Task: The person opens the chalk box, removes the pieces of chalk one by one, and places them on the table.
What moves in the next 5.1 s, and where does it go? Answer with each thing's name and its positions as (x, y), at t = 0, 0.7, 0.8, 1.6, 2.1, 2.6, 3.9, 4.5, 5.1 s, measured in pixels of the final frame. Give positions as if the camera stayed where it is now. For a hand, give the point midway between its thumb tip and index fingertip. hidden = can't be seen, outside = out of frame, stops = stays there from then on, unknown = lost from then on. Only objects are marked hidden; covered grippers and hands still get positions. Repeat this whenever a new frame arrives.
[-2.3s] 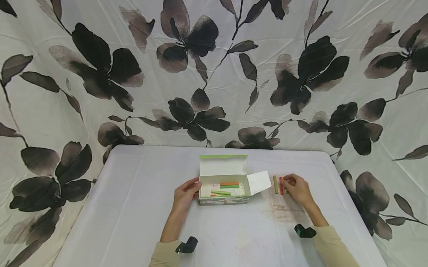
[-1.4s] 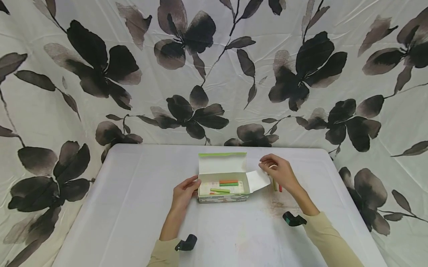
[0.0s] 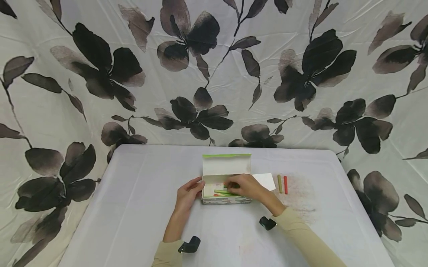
light green chalk stick: (223, 191) (222, 191) (222, 192) (229, 186) (240, 174) (260, 164) (297, 181) (294, 186) (293, 186)
right hand: (220, 187) (221, 191) (221, 192) (224, 186) (236, 178) (254, 168) (288, 183) (287, 189) (288, 179)

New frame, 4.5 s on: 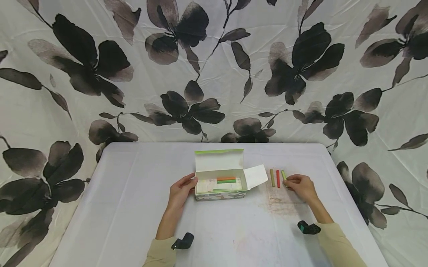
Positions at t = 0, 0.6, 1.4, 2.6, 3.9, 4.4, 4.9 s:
light green chalk stick: (223, 191) (223, 191) (223, 191) (223, 191) (219, 190) (222, 182) (234, 171)
right hand: (278, 180) (278, 170) (261, 157) (220, 176) (213, 189) (215, 182) (226, 169)

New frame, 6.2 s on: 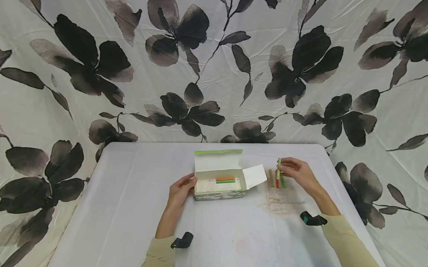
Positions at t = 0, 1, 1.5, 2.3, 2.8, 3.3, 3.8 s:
light green chalk stick: (279, 168) (289, 181) stops
right hand: (272, 164) (281, 175) (281, 171) (269, 159) (252, 157) (232, 167) (220, 178)

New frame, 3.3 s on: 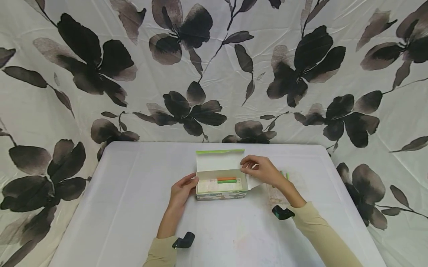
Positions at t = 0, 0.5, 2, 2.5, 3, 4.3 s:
pale yellow chalk stick: hidden hidden (214, 194) (215, 192) (216, 191) (247, 165)
right hand: (234, 167) (222, 178) (216, 192) (214, 190) (214, 190) (240, 165)

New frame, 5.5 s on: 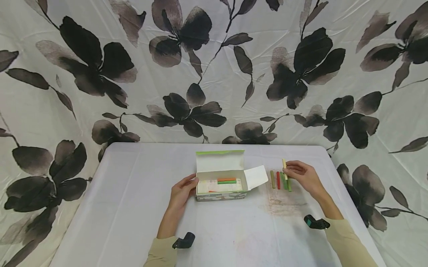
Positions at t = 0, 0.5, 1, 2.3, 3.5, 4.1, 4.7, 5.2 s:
pale yellow chalk stick: (285, 169) (294, 174) (297, 182) stops
right hand: (278, 166) (286, 170) (288, 180) (272, 160) (225, 172) (214, 184) (215, 190) (215, 190)

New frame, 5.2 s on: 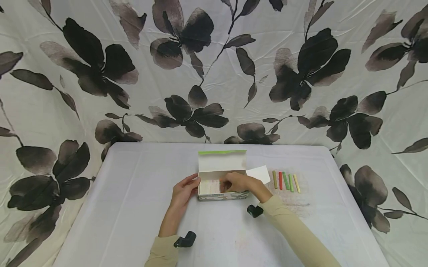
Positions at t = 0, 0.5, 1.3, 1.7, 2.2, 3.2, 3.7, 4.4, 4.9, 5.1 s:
orange chalk stick: (221, 191) (222, 182) (250, 168) (269, 168) (281, 181) (279, 200) stops
right hand: (217, 191) (218, 183) (243, 172) (262, 172) (275, 184) (272, 202) (275, 194) (270, 172) (249, 167) (240, 169)

